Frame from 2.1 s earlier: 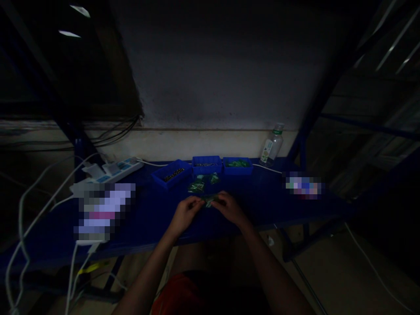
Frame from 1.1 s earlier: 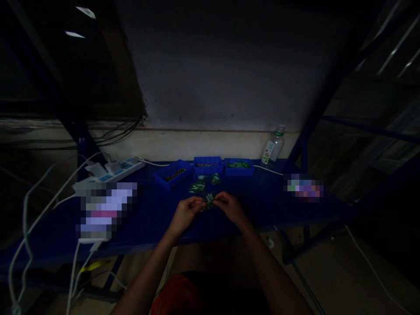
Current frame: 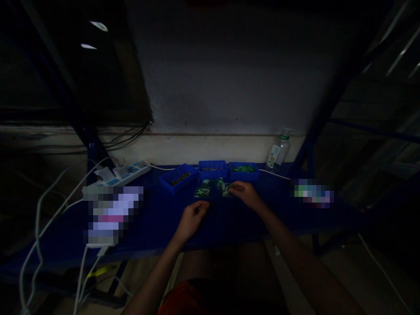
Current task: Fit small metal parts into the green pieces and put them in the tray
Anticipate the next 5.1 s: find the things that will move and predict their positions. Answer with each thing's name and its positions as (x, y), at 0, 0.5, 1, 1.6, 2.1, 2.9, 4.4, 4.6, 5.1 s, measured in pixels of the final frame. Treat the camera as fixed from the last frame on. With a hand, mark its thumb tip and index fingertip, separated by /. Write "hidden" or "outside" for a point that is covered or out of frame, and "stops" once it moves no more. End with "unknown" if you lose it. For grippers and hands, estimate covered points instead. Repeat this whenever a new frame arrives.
small clear bag of green pieces: (226, 192) (241, 169) hidden hidden hidden hidden hidden hidden hidden
small clear bag of green pieces: (220, 184) (220, 184) (219, 185) (226, 187) (219, 207) stops
right hand: (231, 189)/(230, 188) (246, 169)/(246, 172) (218, 189)/(221, 182) (226, 189)/(226, 189) (219, 210)/(218, 206) (221, 206)/(220, 204) (223, 201)/(221, 204) (225, 199)/(222, 203) (223, 203)/(222, 204)

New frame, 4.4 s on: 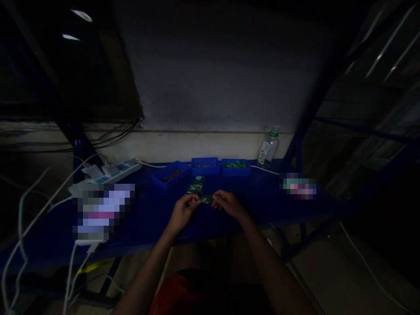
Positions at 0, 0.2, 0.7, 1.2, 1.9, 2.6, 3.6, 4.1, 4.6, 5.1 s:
small clear bag of green pieces: (206, 200) (206, 199) (208, 201) (207, 200) (210, 198) (207, 198) (213, 187) (230, 166) hidden hidden
small clear bag of green pieces: (195, 188) (195, 188) (195, 188) (195, 188) (195, 188) (195, 188) (195, 188) (195, 188) (195, 187) (204, 198)
left hand: (201, 202)/(200, 201) (201, 201)/(201, 201) (202, 203)/(204, 205) (202, 203)/(201, 200) (206, 206)/(211, 202) (200, 202)/(202, 203) (199, 201)/(200, 197) (200, 205)/(203, 202) (189, 199)/(190, 196) (201, 200)/(201, 203)
right hand: (215, 197)/(213, 199) (217, 194)/(214, 199) (215, 198)/(214, 200) (213, 201)/(214, 199) (210, 204)/(210, 205) (214, 199)/(212, 198) (221, 185)/(221, 185) (236, 167)/(234, 167) (196, 193)/(196, 191) (210, 197)/(208, 197)

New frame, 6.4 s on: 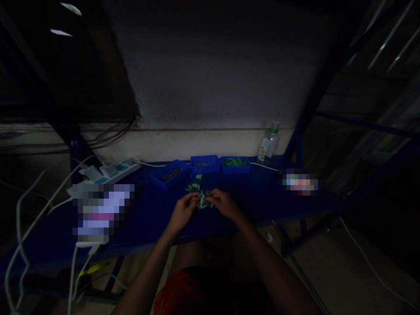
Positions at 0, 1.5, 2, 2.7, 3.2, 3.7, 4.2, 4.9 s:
small clear bag of green pieces: (203, 200) (203, 202) (203, 199) (203, 198) (206, 198) (203, 198) (206, 198) (230, 162)
right hand: (209, 199)/(209, 199) (210, 197)/(208, 197) (211, 195)/(209, 198) (209, 199)/(208, 197) (208, 202)/(204, 200) (210, 198)/(207, 197) (213, 195)/(208, 194) (236, 163)/(234, 161)

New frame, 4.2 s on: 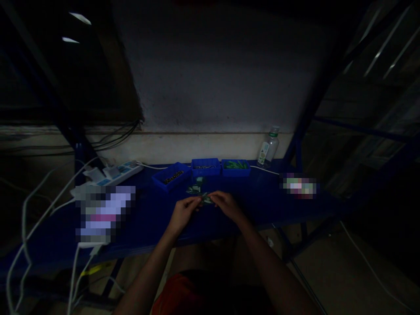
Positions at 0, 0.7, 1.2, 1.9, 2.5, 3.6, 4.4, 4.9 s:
small clear bag of green pieces: (207, 199) (231, 164) (230, 164) hidden hidden hidden hidden hidden
small clear bag of green pieces: (199, 180) (199, 180) (199, 180) (205, 180) (207, 198) stops
right hand: (214, 196)/(208, 196) (236, 166)/(235, 164) (228, 169)/(232, 167) (206, 183)/(207, 181) (211, 200)/(209, 198) (209, 202)/(209, 198) (211, 200)/(209, 198) (207, 204)/(205, 200)

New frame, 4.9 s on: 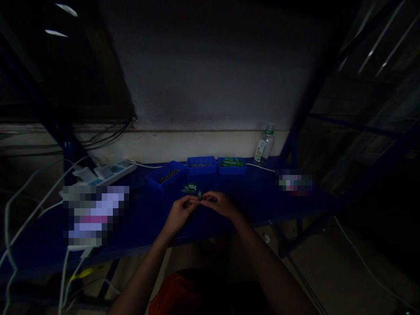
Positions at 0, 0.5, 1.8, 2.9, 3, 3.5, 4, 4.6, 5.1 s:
small clear bag of green pieces: (199, 197) (201, 198) (200, 200) (230, 161) (230, 161) hidden hidden hidden hidden
small clear bag of green pieces: (189, 188) (189, 188) (189, 188) (189, 188) (189, 188) (189, 188) (199, 187) (201, 198) (204, 202)
left hand: (199, 203)/(201, 202) (196, 200)/(196, 197) (195, 200)/(195, 199) (195, 204)/(199, 200) (196, 204)/(199, 200) (186, 199)/(187, 195) (187, 199)/(186, 194) (197, 202)/(199, 204) (199, 203)/(202, 200)
right hand: (203, 203)/(201, 200) (206, 198)/(205, 202) (206, 199)/(206, 198) (228, 166)/(233, 169) (228, 167)/(233, 168) (206, 185)/(204, 180) (201, 190)/(199, 189) (207, 200)/(205, 196) (207, 200)/(206, 195)

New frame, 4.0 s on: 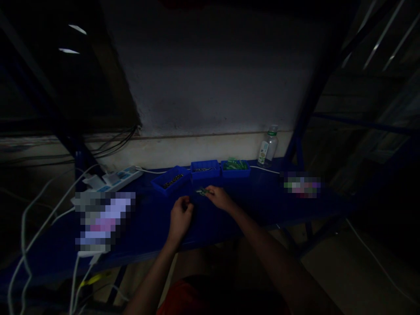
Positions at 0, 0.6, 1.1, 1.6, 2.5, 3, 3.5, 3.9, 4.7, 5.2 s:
small clear bag of green pieces: (203, 192) (206, 203) (208, 207) (208, 208) (207, 208) (205, 203) (206, 205) (206, 205) (209, 204) (210, 206)
left hand: (191, 204)/(190, 199) (201, 207)/(203, 209) (203, 208)/(206, 205) (204, 209)/(205, 211) (202, 206)/(200, 214) (196, 203)/(201, 201) (204, 207)/(201, 214) (202, 205)/(202, 211) (205, 209)/(206, 213) (207, 210)/(207, 214)
right hand: (206, 195)/(204, 194) (212, 205)/(209, 200) (212, 205)/(210, 199) (213, 205)/(213, 207) (213, 201)/(214, 208) (216, 197)/(210, 201) (212, 206)/(212, 205) (213, 204)/(213, 205) (214, 202)/(214, 207) (212, 206)/(211, 206)

